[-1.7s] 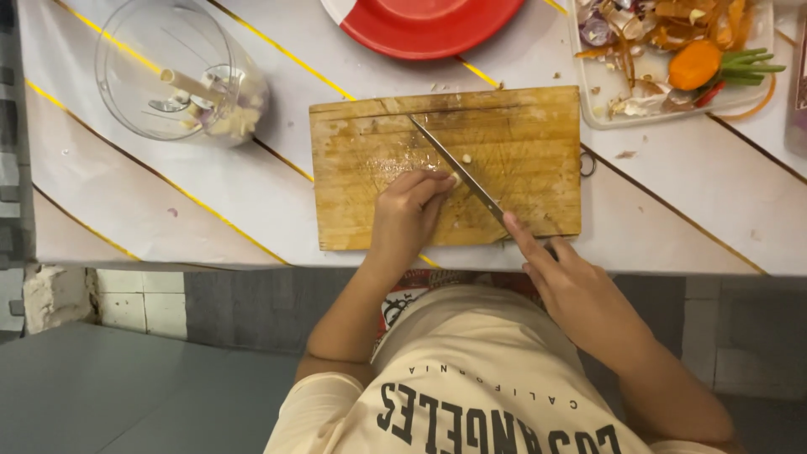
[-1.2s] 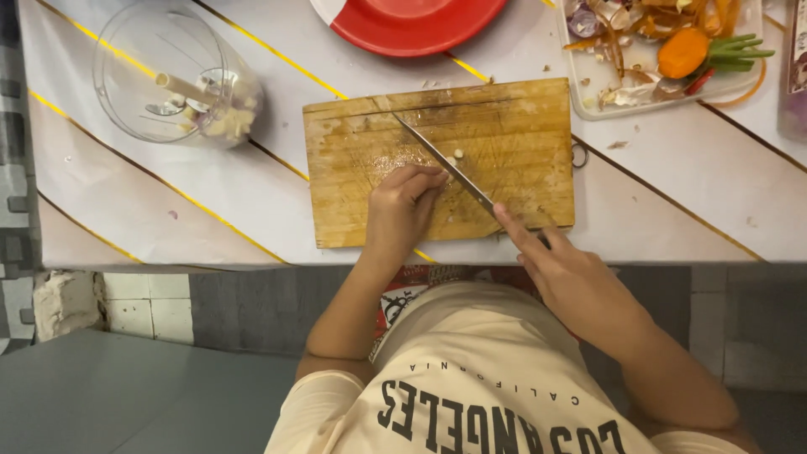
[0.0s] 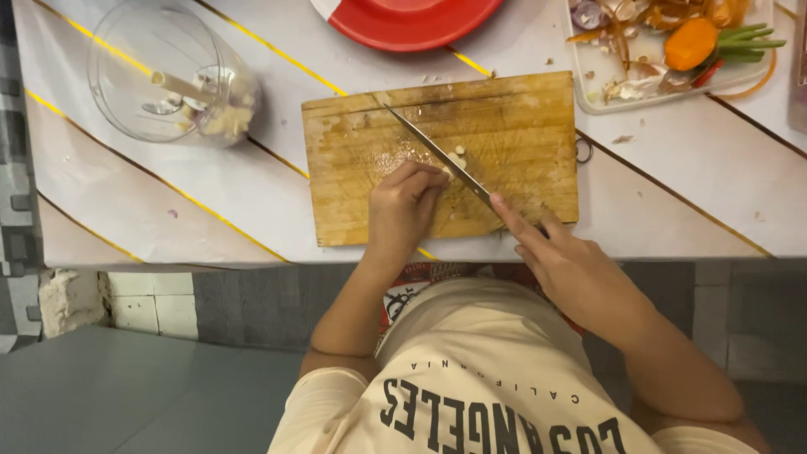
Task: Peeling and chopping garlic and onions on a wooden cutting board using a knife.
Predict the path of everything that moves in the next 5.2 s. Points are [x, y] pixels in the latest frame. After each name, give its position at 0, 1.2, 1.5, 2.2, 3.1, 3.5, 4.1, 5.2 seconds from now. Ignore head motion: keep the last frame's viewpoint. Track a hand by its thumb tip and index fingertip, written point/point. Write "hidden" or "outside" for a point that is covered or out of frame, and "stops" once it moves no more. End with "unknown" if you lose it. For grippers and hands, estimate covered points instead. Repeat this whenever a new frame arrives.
kitchen knife with black handle: [459, 173] [458, 176] [448, 167] [452, 174] [439, 159] [510, 145] [524, 157] [573, 176]
peeled garlic clove: [445, 172] [446, 174] [449, 173] [445, 175] [450, 174] [458, 182] [446, 169] hidden
left hand: [444, 181]/[448, 185] [444, 182]/[448, 184] [443, 184]/[447, 185] [445, 184]/[447, 185] [444, 182]/[449, 184] [468, 202]/[476, 146] [444, 170]/[450, 164] [158, 39]/[150, 58]
right hand: [521, 248]/[492, 198] [519, 256]/[489, 209] [513, 244]/[478, 196] [512, 254]/[484, 206] [497, 231]/[468, 184] [542, 223]/[529, 153] [554, 235]/[552, 164] [584, 249]/[597, 172]

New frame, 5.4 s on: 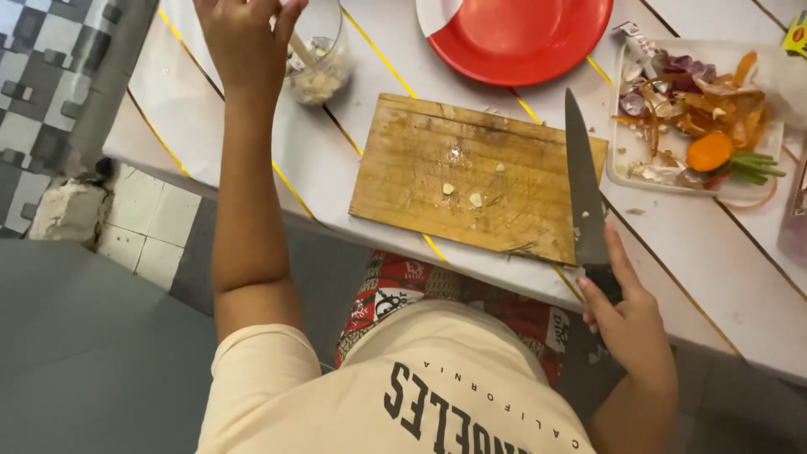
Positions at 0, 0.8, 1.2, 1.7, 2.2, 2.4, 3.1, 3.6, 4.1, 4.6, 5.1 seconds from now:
kitchen knife with black handle: [588, 217] [578, 210] [571, 216] [571, 218] [580, 218] [581, 215] [568, 220] [570, 205] [651, 196] outside outside
small bunch of garlic slices: [473, 195] [490, 186] [488, 197] [493, 185] [448, 156] [284, 53] hidden hidden hidden hidden hidden
left hand: outside/[275, 6] [500, 183]/[505, 171] [487, 211]/[493, 206] [491, 196]/[492, 190] [450, 161]/[458, 160] [311, 56]/[320, 50] [407, 129]/[404, 134] [374, 112]/[375, 103] [371, 24]/outside outside outside
right hand: [583, 280]/[611, 222] [572, 278]/[596, 223] [571, 282]/[595, 225] [566, 280]/[593, 221] [578, 288]/[603, 229] [574, 284]/[601, 224] [568, 288]/[593, 229] [570, 282]/[589, 228] [639, 276]/[674, 235] outside outside

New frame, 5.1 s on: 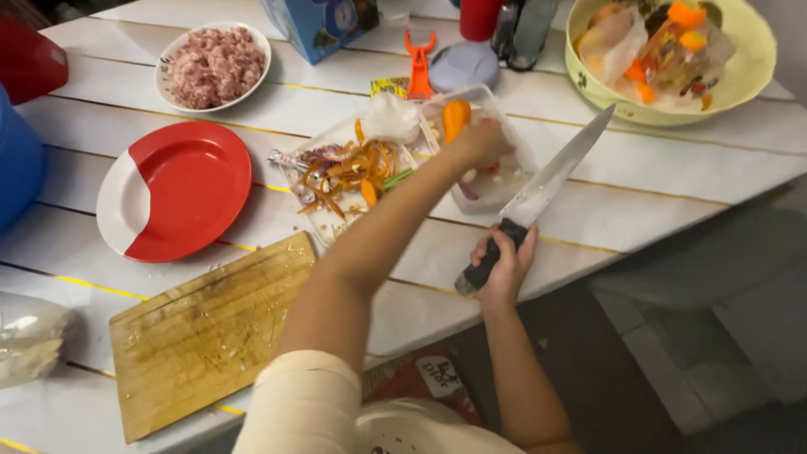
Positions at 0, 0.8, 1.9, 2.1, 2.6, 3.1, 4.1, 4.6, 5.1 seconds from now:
kitchen knife with black handle: [537, 195] [522, 205] [518, 201] [507, 212] [510, 228] [490, 232] [283, 335] [282, 330] [285, 328]
small pale purple shallot: hidden hidden hidden hidden hidden [228, 340] [238, 322] [239, 319] [245, 319]
left hand: [505, 150]/[492, 123] [480, 173]/[492, 168] [471, 163]/[459, 170] [277, 269]/[273, 271] [180, 319]/[164, 314] [245, 337]/[229, 311] [245, 330]/[234, 323] [247, 325]/[237, 322] [249, 325]/[241, 320]
right hand: [496, 229]/[516, 215] [488, 229]/[504, 230] [476, 245]/[502, 232] [473, 250]/[495, 243] [479, 249]/[524, 228] [470, 258]/[490, 248] [321, 387]/[302, 343] [326, 384]/[302, 340] [329, 386]/[308, 341]

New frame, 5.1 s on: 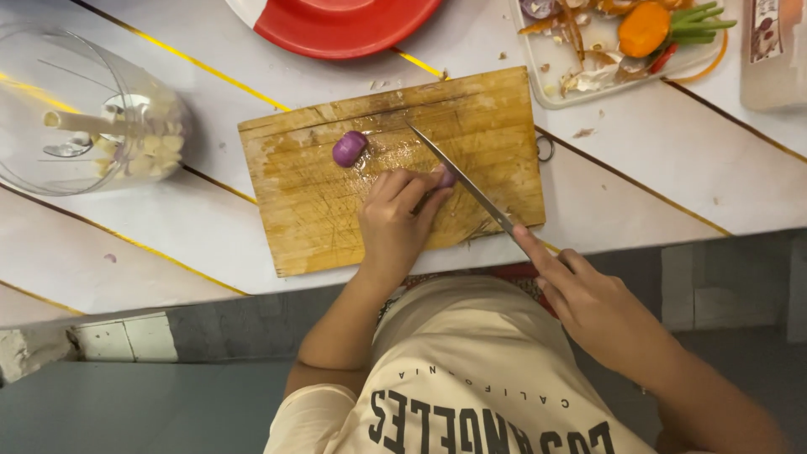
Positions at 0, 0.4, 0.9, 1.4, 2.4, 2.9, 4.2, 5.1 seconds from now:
kitchen knife with black handle: [482, 199] [477, 192] [470, 184] [468, 183] [445, 170] [444, 173] [439, 173] [460, 189]
right hand: [540, 286]/[517, 226] [531, 279]/[514, 219] [526, 271]/[505, 212] [519, 268]/[499, 210] [509, 263]/[484, 207] [509, 263]/[479, 206] [504, 261]/[472, 201] [520, 279]/[489, 222]

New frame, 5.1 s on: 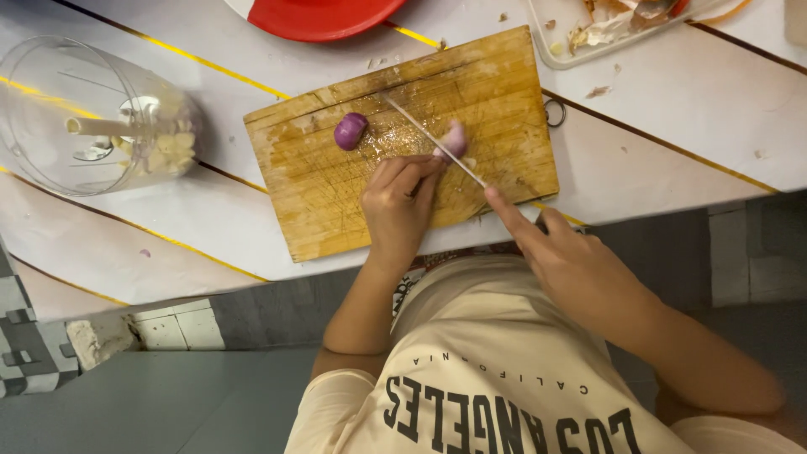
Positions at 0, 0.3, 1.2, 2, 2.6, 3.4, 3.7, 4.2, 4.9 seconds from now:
kitchen knife with black handle: [459, 163] [471, 139] [560, 154] [563, 146] [514, 166] [465, 163] [470, 167] [466, 164] [472, 167]
round dark purple shallot: [351, 131] [351, 131] [351, 131] [351, 131] [431, 159] [440, 161] stops
left hand: [441, 164]/[439, 166] [442, 166]/[434, 147] [451, 166]/[469, 160] [41, 130]/[13, 112] [433, 181]/[423, 160] [449, 176]/[434, 165] stops
right hand: [528, 251]/[491, 194] [531, 235]/[514, 166] [584, 223]/[586, 140] [585, 225]/[594, 143] [559, 240]/[548, 179] [521, 245]/[501, 184] [530, 251]/[506, 189] [529, 245]/[502, 183] [540, 256]/[514, 192]

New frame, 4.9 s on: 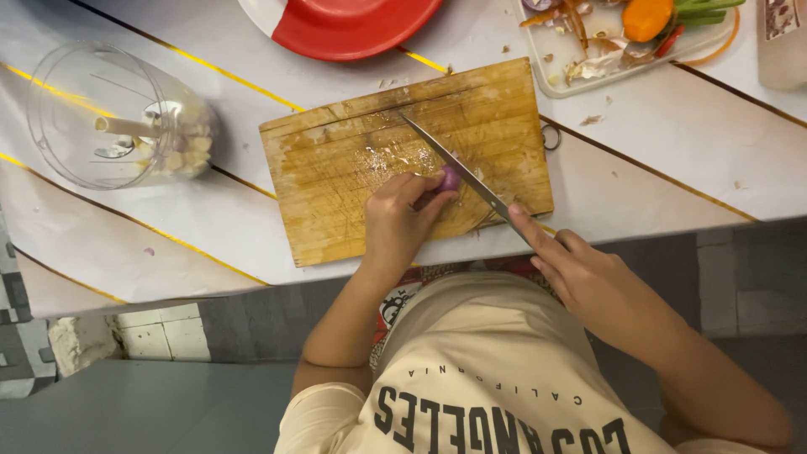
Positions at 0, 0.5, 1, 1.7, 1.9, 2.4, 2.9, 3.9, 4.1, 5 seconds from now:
kitchen knife with black handle: [477, 185] [467, 178] [467, 181] [449, 167] [466, 181] [455, 180] [466, 173] [460, 190] [439, 173] [454, 186]
right hand: [537, 270]/[514, 210] [529, 260]/[504, 200] [531, 262]/[502, 204] [511, 246]/[480, 192] [524, 268]/[500, 208] [517, 267]/[492, 210] [523, 266]/[501, 207] [521, 273]/[494, 215] [510, 255]/[470, 201] [517, 269]/[487, 212]

